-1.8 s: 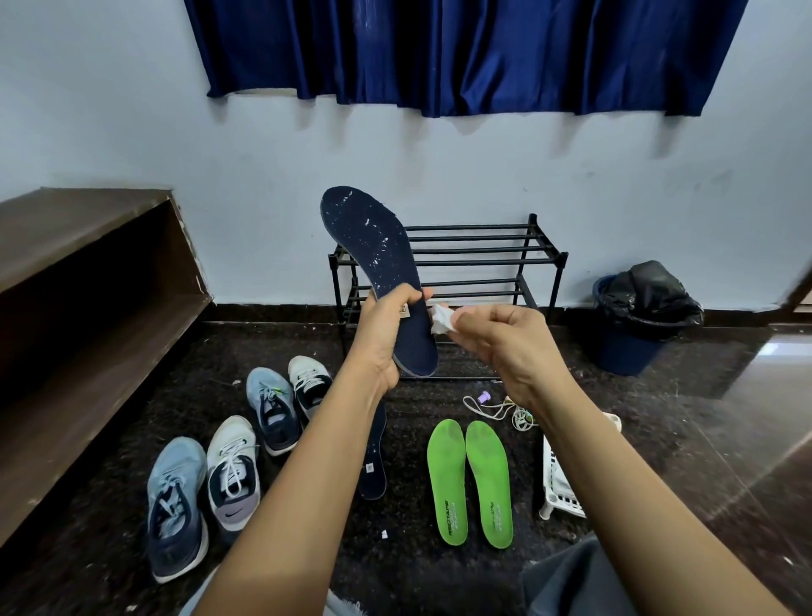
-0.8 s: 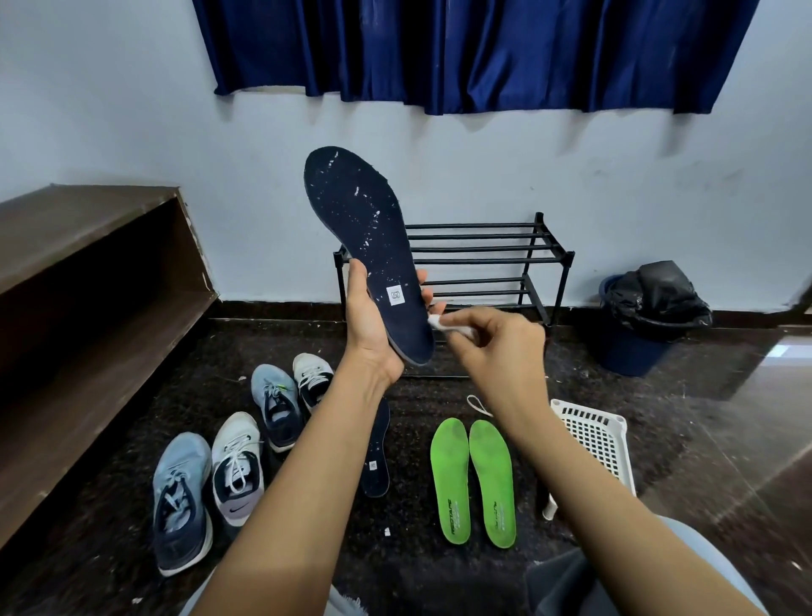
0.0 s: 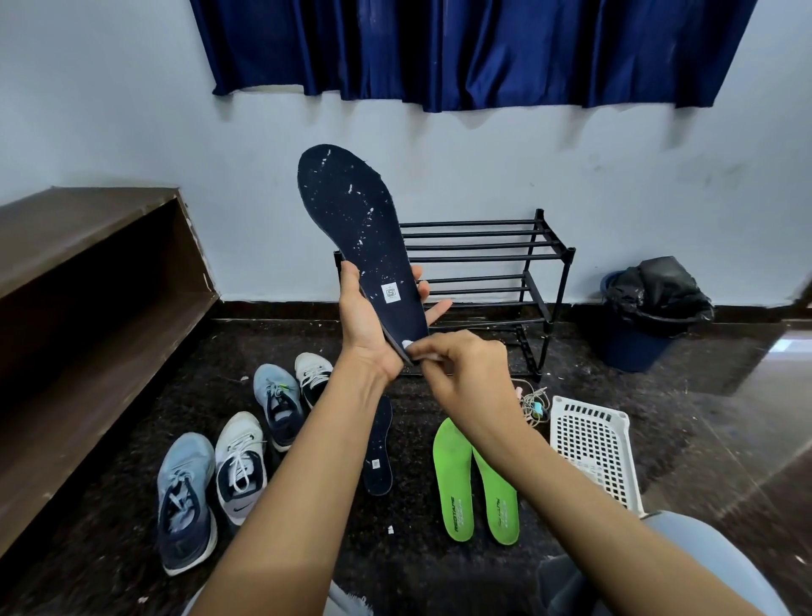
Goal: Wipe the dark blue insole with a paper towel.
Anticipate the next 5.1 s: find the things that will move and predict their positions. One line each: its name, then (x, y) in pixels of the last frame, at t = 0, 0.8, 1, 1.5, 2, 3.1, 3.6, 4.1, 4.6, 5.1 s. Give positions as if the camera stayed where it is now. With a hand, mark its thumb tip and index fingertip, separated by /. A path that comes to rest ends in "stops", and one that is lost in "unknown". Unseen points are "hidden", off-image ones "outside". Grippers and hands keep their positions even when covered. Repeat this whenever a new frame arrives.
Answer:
dark blue insole: (374, 248) (387, 248) (383, 246) (385, 242) (381, 238) (376, 237) (363, 240) (371, 241) (387, 241) (415, 250)
folded white paper towel: (411, 347) (452, 298) (427, 334) (448, 317) (433, 330) (455, 321) (424, 351) (425, 367) (430, 349) (432, 319)
left hand: (360, 257)/(415, 267) (371, 252)/(425, 268) (370, 254)/(424, 264) (368, 252)/(421, 263) (367, 253)/(420, 264) (368, 253)/(416, 262) (358, 261)/(408, 264) (360, 260)/(413, 267) (375, 261)/(428, 265) (400, 268)/(461, 290)
right hand: (432, 360)/(408, 350) (471, 315)/(456, 300) (443, 354)/(423, 340) (463, 325)/(444, 314) (437, 340)/(425, 322) (473, 331)/(452, 324) (430, 355)/(412, 347) (427, 372)/(410, 363) (431, 349)/(413, 341) (430, 324)/(416, 308)

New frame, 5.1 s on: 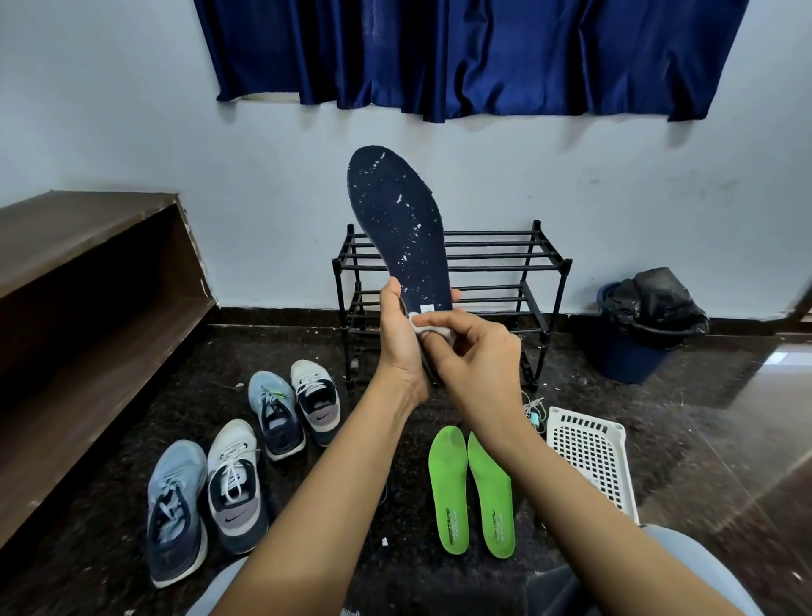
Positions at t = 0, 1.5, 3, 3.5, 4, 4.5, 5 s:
dark blue insole: (414, 260) (409, 263) (432, 261) (427, 267) (427, 276) (418, 276) (409, 271)
folded white paper towel: (430, 329) (423, 348) (436, 321) (437, 327) (437, 322) (426, 331) (428, 341)
left hand: (399, 278)/(459, 300) (394, 271)/(449, 275) (410, 271)/(472, 293) (409, 277)/(471, 299) (405, 274)/(469, 295) (399, 277)/(461, 298) (388, 269)/(449, 284)
right hand: (428, 334)/(414, 318) (428, 353)/(416, 337) (439, 327)/(428, 314) (439, 333)/(430, 319) (444, 330)/(432, 318) (440, 340)/(426, 336) (440, 344)/(428, 341)

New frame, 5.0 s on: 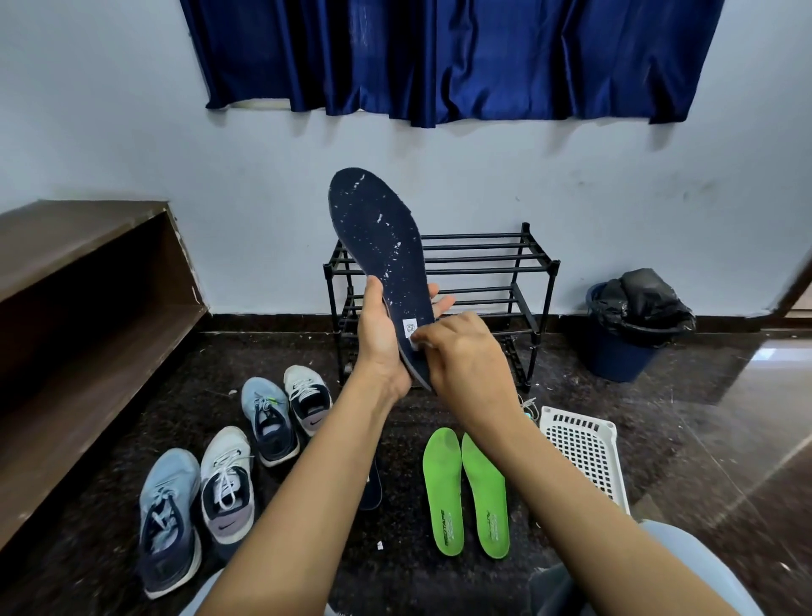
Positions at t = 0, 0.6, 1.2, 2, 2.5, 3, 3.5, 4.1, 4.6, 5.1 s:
folded white paper towel: (416, 343) (430, 328) (433, 323) (430, 340) (444, 325) (433, 332) (420, 352) stops
left hand: (375, 273)/(435, 287) (380, 277)/(440, 295) (391, 281)/(448, 299) (374, 275)/(429, 283) (395, 275)/(453, 290) (369, 272)/(447, 294) (358, 272)/(425, 283) (367, 276)/(436, 298) (370, 274)/(441, 304) (375, 274)/(445, 298)
right hand: (427, 346)/(416, 343) (425, 331)/(430, 327) (432, 327)/(434, 323) (423, 341)/(424, 340) (444, 322)/(442, 322) (437, 336)/(426, 327) (422, 358)/(408, 342) (424, 355)/(408, 341) (423, 353)/(408, 343) (427, 349)/(424, 335)

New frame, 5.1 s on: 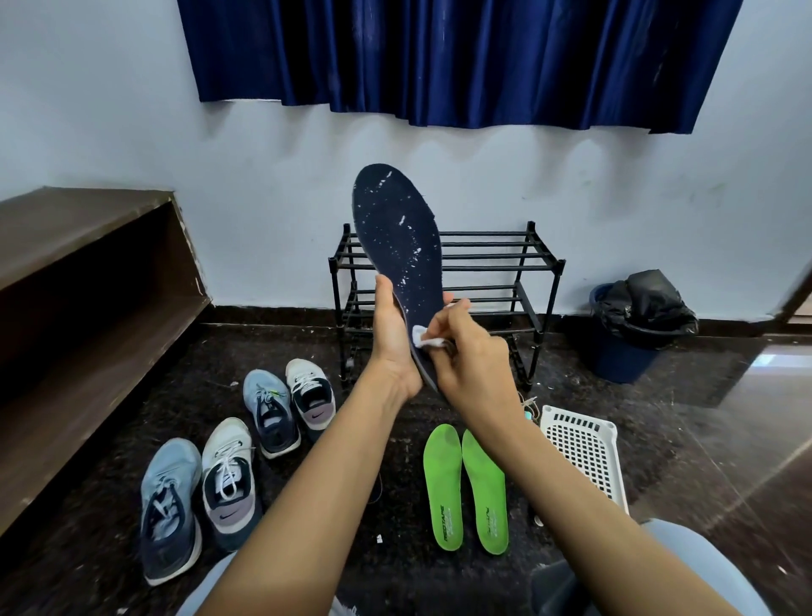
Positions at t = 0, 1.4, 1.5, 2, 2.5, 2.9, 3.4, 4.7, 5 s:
dark blue insole: (415, 276) (430, 287) (431, 285) (435, 288) (427, 288) (426, 293) (439, 295) (428, 283) (423, 281)
folded white paper towel: (429, 340) (432, 325) (432, 324) (432, 322) (424, 332) (421, 334) (431, 324) (439, 337) (424, 329)
left hand: (385, 267)/(455, 292) (401, 276)/(461, 298) (403, 276)/(462, 298) (406, 276)/(462, 307) (400, 277)/(455, 310) (401, 274)/(462, 309) (413, 281)/(462, 311) (404, 274)/(465, 302) (397, 276)/(460, 298)

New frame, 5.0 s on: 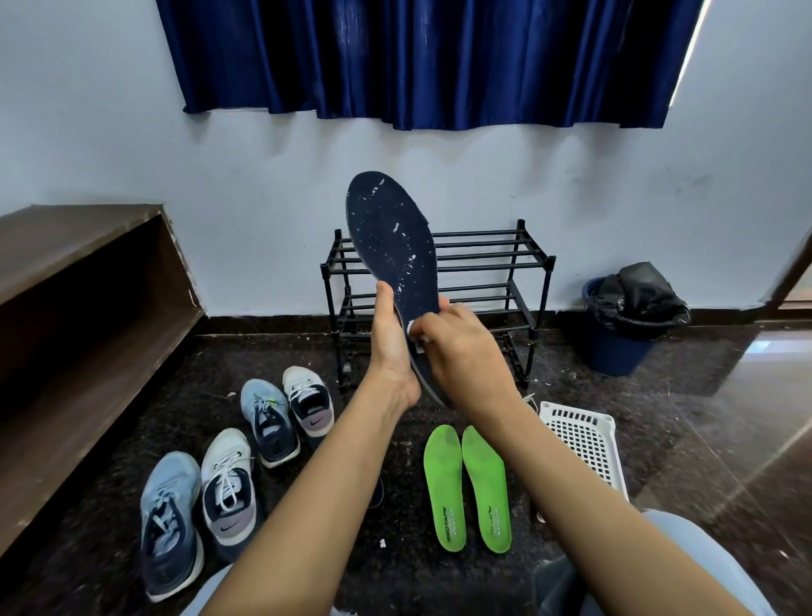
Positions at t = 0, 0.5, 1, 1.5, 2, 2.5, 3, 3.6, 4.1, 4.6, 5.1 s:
dark blue insole: (411, 283) (408, 279) (421, 293) (425, 292) (434, 289) (438, 296) (448, 297) (447, 295) (450, 298) (436, 297) (429, 297)
folded white paper towel: (414, 330) (415, 337) (428, 341) (433, 339) (441, 322) (441, 320) (445, 316) (443, 313) (442, 316) (429, 326) (426, 337)
left hand: (386, 279)/(448, 298) (380, 273)/(446, 296) (393, 283)/(450, 303) (395, 282)/(452, 299) (399, 283)/(457, 295) (407, 289)/(467, 302) (420, 290)/(475, 305) (422, 291)/(475, 306) (424, 295)/(474, 310) (405, 291)/(459, 306) (393, 291)/(453, 310)
right hand: (429, 333)/(420, 337) (430, 343)/(419, 341) (437, 345)/(425, 341) (442, 342)/(430, 337) (452, 329)/(440, 321) (446, 324)/(436, 316) (455, 326)/(440, 315) (445, 318)/(433, 305) (445, 321)/(433, 309) (437, 332)/(423, 322) (431, 347)/(416, 333)

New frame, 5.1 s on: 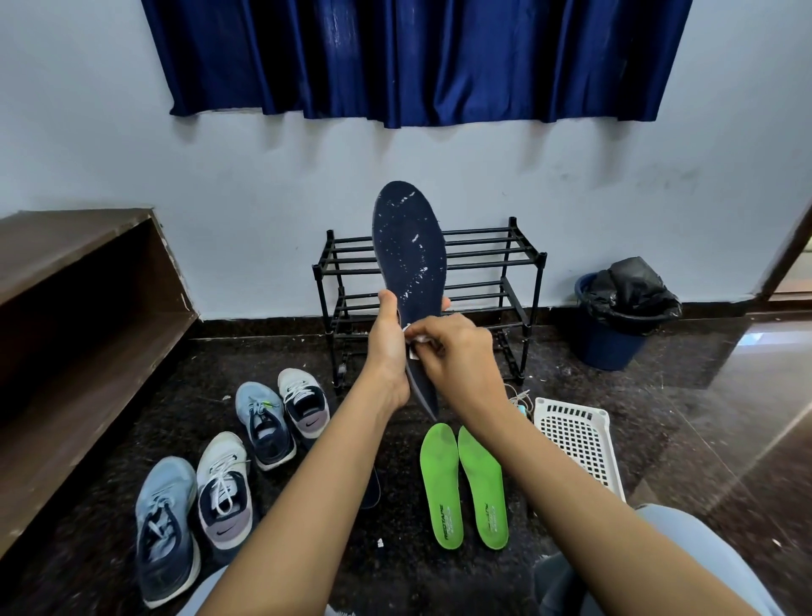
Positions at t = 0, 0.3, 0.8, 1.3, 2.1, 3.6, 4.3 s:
dark blue insole: (419, 296) (424, 301) (422, 295) (423, 297) (410, 313) (424, 307) (427, 310)
folded white paper towel: (416, 335) (423, 329) (423, 324) (429, 324) (419, 341) (423, 332) (426, 323)
left hand: (383, 290)/(443, 308) (393, 290)/(451, 309) (394, 288)/(447, 305) (394, 283)/(448, 293) (367, 282)/(439, 300) (381, 283)/(445, 298) (387, 286)/(454, 309)
right hand: (421, 345)/(406, 332) (428, 337)/(414, 324) (430, 331)/(414, 319) (438, 330)/(421, 322) (430, 344)/(412, 341) (434, 342)/(417, 335) (433, 330)/(416, 323)

